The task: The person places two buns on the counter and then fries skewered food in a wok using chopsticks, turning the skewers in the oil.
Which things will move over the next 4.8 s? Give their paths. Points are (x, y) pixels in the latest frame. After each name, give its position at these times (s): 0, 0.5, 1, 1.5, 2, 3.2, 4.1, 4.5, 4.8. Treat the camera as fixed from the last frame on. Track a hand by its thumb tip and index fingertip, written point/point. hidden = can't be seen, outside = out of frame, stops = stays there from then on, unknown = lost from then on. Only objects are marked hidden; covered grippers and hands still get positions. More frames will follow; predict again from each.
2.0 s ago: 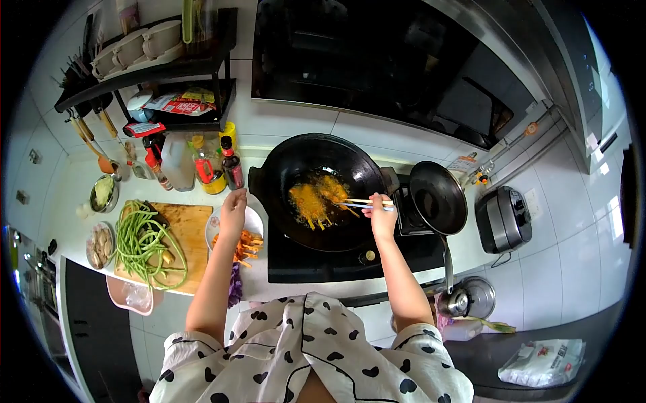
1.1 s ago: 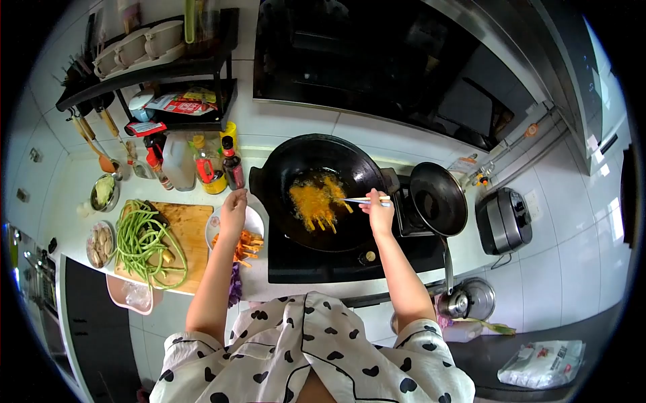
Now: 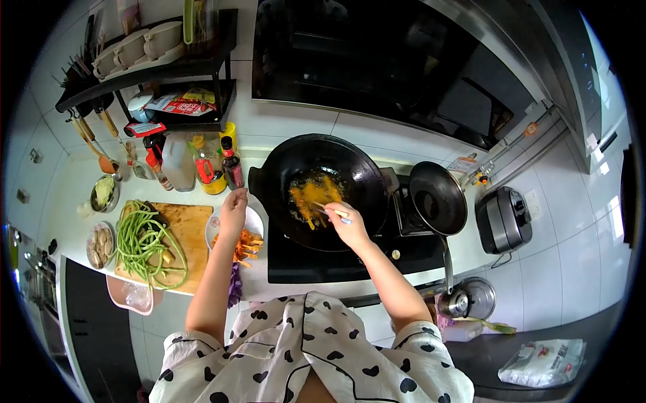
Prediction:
pair of chopsticks: (331, 211) (318, 215) (362, 190) (346, 197) (351, 200) (364, 195) (349, 205) stops
right hand: (328, 211)/(327, 207) (314, 213)/(315, 212) (366, 182)/(362, 185) (345, 192)/(343, 192) (353, 193)/(350, 194) (369, 188)/(365, 191) (350, 198)/(348, 201) stops

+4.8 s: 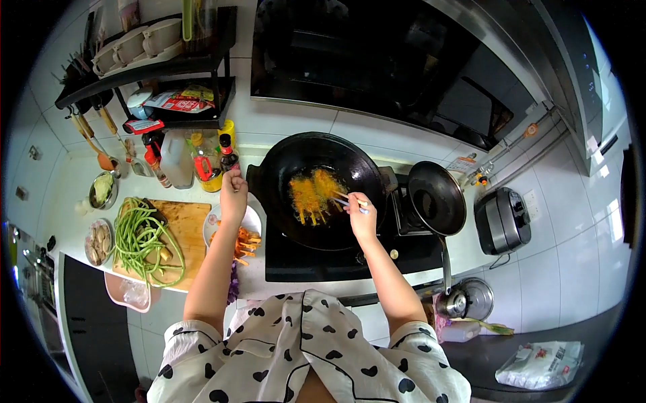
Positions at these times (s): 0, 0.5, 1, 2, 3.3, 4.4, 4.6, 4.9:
pair of chopsticks: (351, 203) (352, 203) (342, 203) (345, 202) (342, 207) (368, 208) (370, 212) (374, 211)
right hand: (352, 196)/(349, 197) (353, 194)/(351, 199) (343, 195)/(341, 195) (343, 195)/(342, 197) (339, 200)/(339, 204) (369, 208)/(370, 208) (372, 216)/(373, 214) (381, 215)/(380, 213)

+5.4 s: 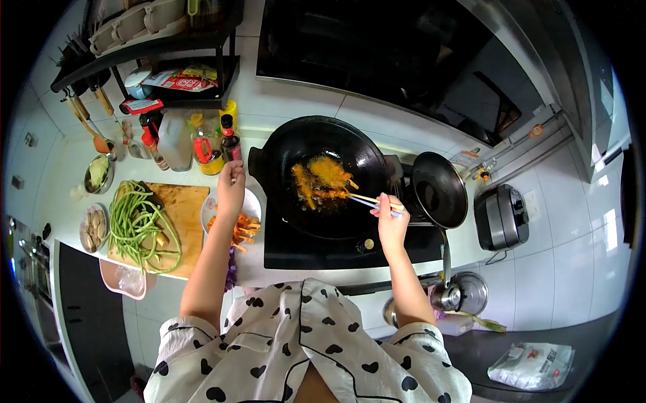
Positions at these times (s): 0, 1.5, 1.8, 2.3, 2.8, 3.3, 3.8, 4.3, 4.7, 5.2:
pair of chopsticks: (374, 204) (394, 218) (381, 212) (353, 197) (334, 200) (342, 191) (347, 205) (369, 195) (386, 201) (355, 188)
orange food skewer: (331, 194) (346, 205) (338, 202) hidden hidden hidden hidden (334, 179) (353, 174) (323, 171)
right hand: (384, 195)/(378, 200) (414, 210)/(406, 213) (396, 201)/(388, 206) (356, 188)/(353, 193) (330, 194)/(330, 193) (356, 179)/(349, 184) (347, 196)/(345, 202) (373, 191)/(372, 192) (391, 202)/(388, 200) (359, 186)/(356, 186)

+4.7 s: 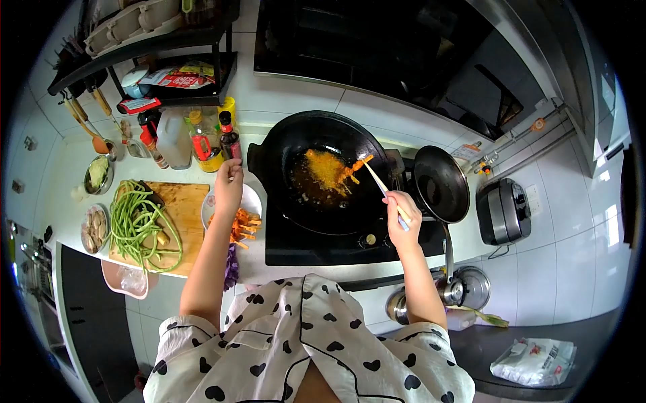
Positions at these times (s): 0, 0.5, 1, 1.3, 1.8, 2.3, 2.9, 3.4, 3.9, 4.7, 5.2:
pair of chopsticks: (388, 195) (355, 183) (347, 209) (339, 198) (351, 188) (339, 190) (346, 185) (365, 193) (375, 197) (400, 192) (403, 189)
orange food skewer: (353, 168) (323, 166) (311, 185) (311, 185) (311, 185) hidden hidden hidden hidden hidden hidden
orange food skewer: hidden hidden hidden hidden hidden hidden hidden hidden (336, 181) (362, 156) (364, 155)
right hand: (392, 197)/(390, 194) (360, 181)/(357, 181) (346, 201)/(346, 205) (340, 193)/(337, 195) (352, 181)/(350, 184) (341, 186)/(339, 186) (349, 175)/(346, 182) (369, 182)/(365, 189) (380, 191)/(379, 197) (410, 198)/(406, 194) (420, 198)/(413, 195)

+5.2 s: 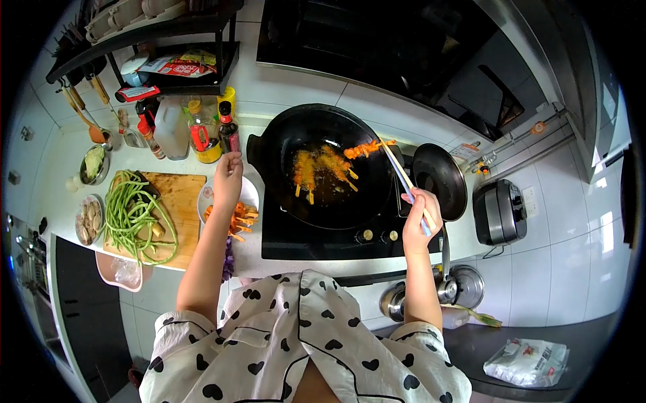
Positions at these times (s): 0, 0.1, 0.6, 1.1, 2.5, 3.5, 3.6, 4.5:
pair of chopsticks: (405, 185) (408, 184) (387, 195) (387, 202) (347, 181) (357, 184) (359, 184) (388, 190)
orange food skewer: (366, 149) (364, 149) (344, 179) (340, 194) hidden hidden hidden hidden
right hand: (421, 195)/(415, 191) (423, 193)/(416, 190) (400, 195)/(392, 197) (399, 188)/(392, 198) (351, 171)/(346, 175) (358, 175)/(355, 180) (362, 175)/(358, 180) (412, 191)/(401, 191)

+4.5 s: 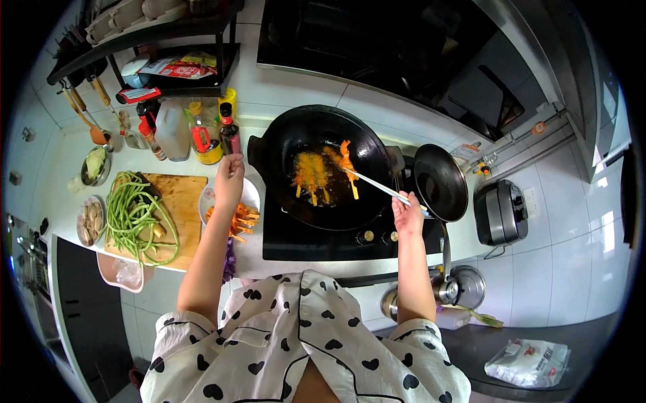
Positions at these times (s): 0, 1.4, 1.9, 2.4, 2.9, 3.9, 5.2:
pair of chopsticks: (389, 191) (386, 177) (374, 192) (345, 188) (365, 179) (361, 174) (349, 177)
orange food skewer: (348, 165) (361, 140) (341, 172) (336, 176) (332, 179) hidden hidden
right hand: (413, 192)/(402, 192) (418, 193)/(406, 189) (389, 186)/(381, 187) (345, 182)/(343, 183) (377, 168)/(370, 174) (365, 170)/(362, 170) (351, 174)/(351, 174)

